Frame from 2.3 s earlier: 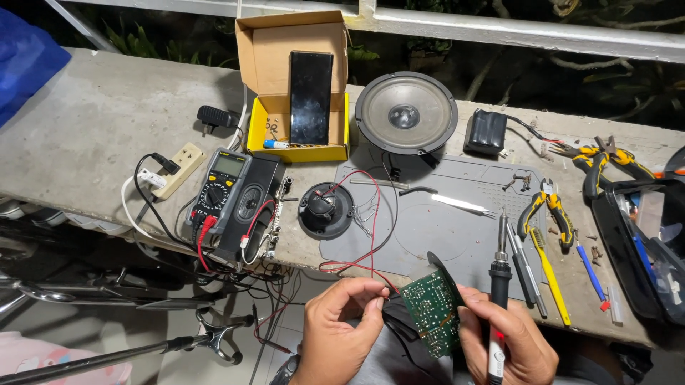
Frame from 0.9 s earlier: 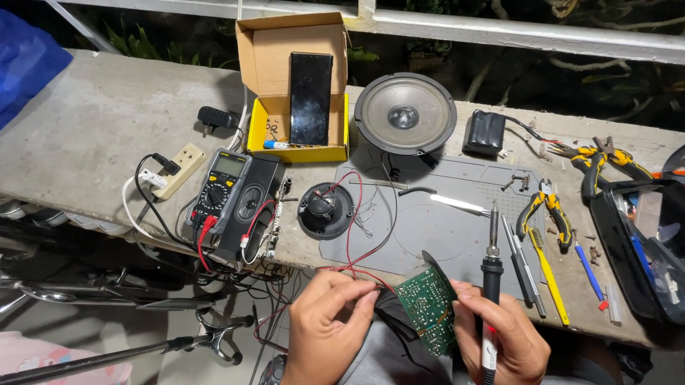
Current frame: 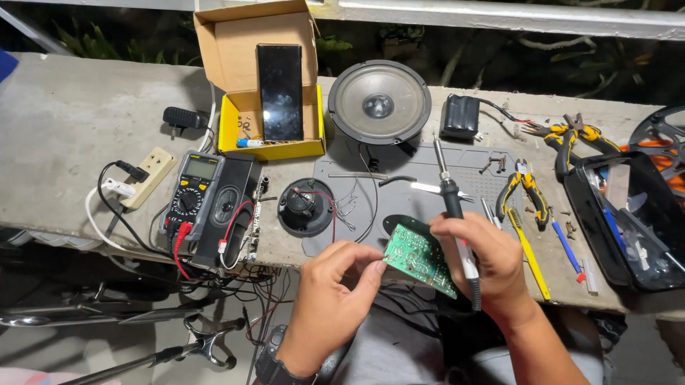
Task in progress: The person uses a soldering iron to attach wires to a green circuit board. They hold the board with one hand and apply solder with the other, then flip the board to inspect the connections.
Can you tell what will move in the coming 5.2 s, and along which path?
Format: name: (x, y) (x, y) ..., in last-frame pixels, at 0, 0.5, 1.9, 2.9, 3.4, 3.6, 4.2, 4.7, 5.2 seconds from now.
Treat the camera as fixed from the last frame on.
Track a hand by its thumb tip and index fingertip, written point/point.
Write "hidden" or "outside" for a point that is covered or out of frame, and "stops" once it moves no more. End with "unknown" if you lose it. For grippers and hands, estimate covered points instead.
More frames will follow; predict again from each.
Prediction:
black and white soldering iron: (455, 217) (448, 241) (442, 294) (507, 274) (492, 252) (488, 250) (489, 249) (513, 264) (501, 239)
green circuit board with black panel: (421, 257) (407, 273) (396, 295) (410, 268) (419, 251) (419, 247) (425, 246) stops
red and black speaker wire: (333, 227) (321, 237) (320, 257) (327, 200) (346, 191) (343, 186) (345, 180) stops
left hand: (379, 265)/(382, 263) (368, 277)/(370, 276) (362, 299)/(358, 296) (434, 225)/(427, 225) (419, 219)/(422, 215) (409, 215)/(414, 216) (417, 211)/(412, 219) (417, 210)/(412, 218) (411, 214)/(421, 209)
right hand: (444, 231)/(436, 234) (434, 256)/(426, 254) (418, 303)/(418, 297) (447, 290)/(484, 271) (431, 275)/(468, 249) (431, 270)/(466, 244) (434, 271)/(465, 248) (508, 293)/(521, 258) (472, 251)/(476, 235)

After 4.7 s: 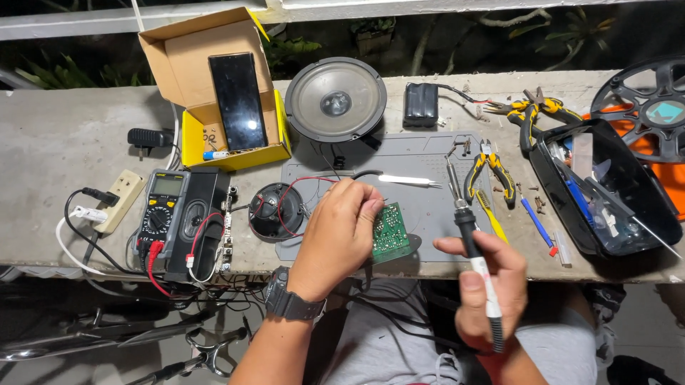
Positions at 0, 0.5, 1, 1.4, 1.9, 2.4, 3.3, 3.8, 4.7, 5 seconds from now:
black and white soldering iron: (472, 244) (457, 221) (453, 210) (494, 224) (427, 179) (429, 178) (436, 178) (498, 225) (500, 247) (493, 247)
left hand: (375, 201)/(373, 210) (368, 206)/(378, 200) (376, 206)/(388, 195) (376, 206)/(384, 195) (378, 204)/(384, 200) (383, 207)/(389, 207) (382, 202)/(387, 196) (378, 202)/(376, 208) stops
right hand: (468, 274)/(480, 237) (432, 236)/(433, 219) (440, 229)/(435, 209) (470, 245)/(475, 232) (402, 205)/(405, 185) (402, 209)/(409, 179) (401, 204)/(414, 176) (500, 240)/(503, 210) (506, 250)/(495, 234) (494, 248)/(486, 234)

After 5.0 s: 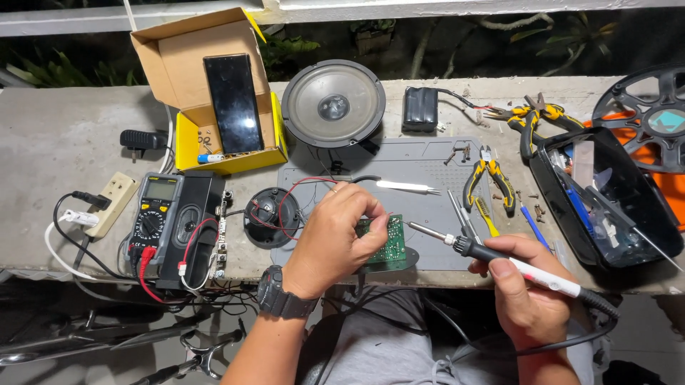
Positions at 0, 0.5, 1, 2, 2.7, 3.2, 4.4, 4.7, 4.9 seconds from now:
black and white soldering iron: (496, 258) (491, 260) (488, 259) (486, 263) (488, 262) (498, 261) (453, 239) (449, 247) (449, 246)
right hand: (497, 259)/(488, 244) (490, 261)/(482, 244) (487, 261)/(480, 245) (476, 266)/(477, 249) (479, 266)/(478, 249) (497, 269)/(496, 250) (416, 267)/(431, 240) (410, 269)/(428, 247) (410, 267)/(428, 245)

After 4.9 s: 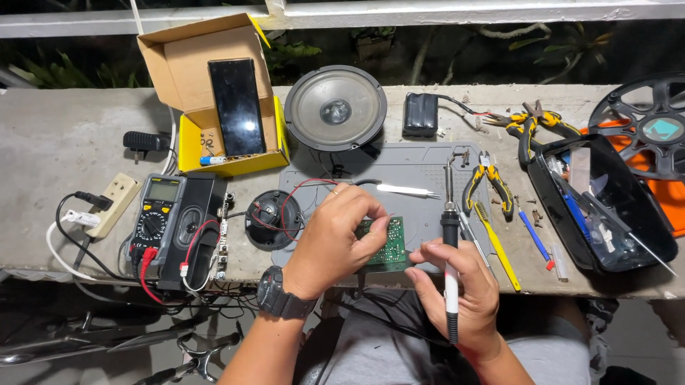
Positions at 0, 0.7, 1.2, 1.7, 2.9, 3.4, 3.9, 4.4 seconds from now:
black and white soldering iron: (451, 248) (451, 248) (452, 248) (454, 248) (454, 241) (452, 236) (451, 236) (485, 256)
green circuit board with black panel: (386, 244) (390, 245) (390, 243) (393, 241) (392, 233) (386, 228) (386, 228) (389, 233)
left hand: (384, 216)/(376, 224) (394, 219)/(391, 220) (388, 219)/(392, 214) (384, 221)/(388, 219) (385, 212)/(383, 212) (379, 204)/(378, 206) (383, 206)/(383, 207) (387, 214)/(382, 215)
right hand: (412, 269)/(429, 247) (412, 268)/(430, 248) (413, 266)/(430, 248) (414, 266)/(431, 246) (414, 258)/(433, 237) (414, 253)/(432, 233) (415, 252)/(431, 233) (482, 269)/(491, 237)

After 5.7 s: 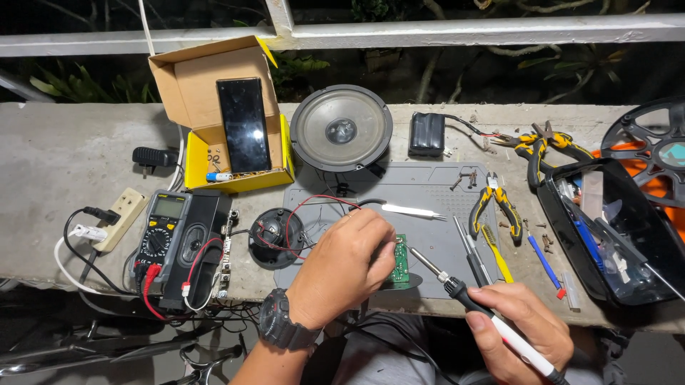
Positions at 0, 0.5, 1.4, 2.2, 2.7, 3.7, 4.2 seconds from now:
black and white soldering iron: (484, 312) (480, 312) (483, 312) (496, 310) (488, 307) (450, 283) (422, 304)
green circuit board with black panel: (394, 263) (393, 264) (394, 264) (395, 264) (395, 263) (396, 260) (389, 293)
red and black speaker wire: (302, 202) (301, 203) (302, 202) (303, 202) (303, 202) (302, 200) (304, 225)
left hand: (388, 243)/(384, 245) (388, 243)/(383, 246) (390, 243)/(384, 246) (390, 244)/(386, 247) (391, 244)/(386, 246) (390, 241)/(384, 243) (366, 257)/(371, 242)
right hand: (472, 314)/(474, 291) (469, 311)/(470, 290) (471, 310)/(472, 289) (490, 312)/(492, 288) (479, 332)/(473, 294) (425, 288)/(438, 269) (408, 322)/(414, 303)

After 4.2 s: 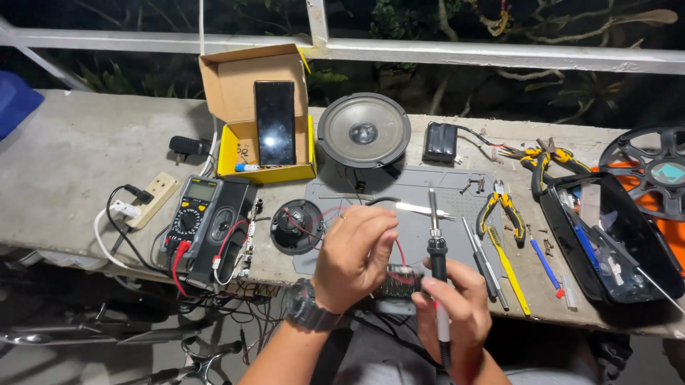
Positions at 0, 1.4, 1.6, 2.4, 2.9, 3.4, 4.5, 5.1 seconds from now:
black and white soldering iron: (439, 276) (390, 321) (349, 325) (47, 219) (68, 213) stops
green circuit board with black panel: (401, 281) (373, 291) (378, 295) (355, 291) (378, 291) (378, 291) (384, 297) (384, 294)
red and black speaker wire: (327, 214) (317, 257) stops
left hand: (390, 235)/(394, 224) (375, 356)/(377, 331) (351, 357)/(367, 358) (51, 236)/(57, 232) (77, 225)/(60, 215) (62, 281)/(68, 275) (330, 279)/(339, 289) (300, 282)/(296, 302)
right hand: (422, 299)/(428, 281) (373, 342)/(370, 319) (350, 360)/(339, 327) (314, 319)/(314, 303) (347, 353)/(338, 343) (389, 346)/(383, 336) (416, 319)/(419, 299) (419, 303)/(417, 301)

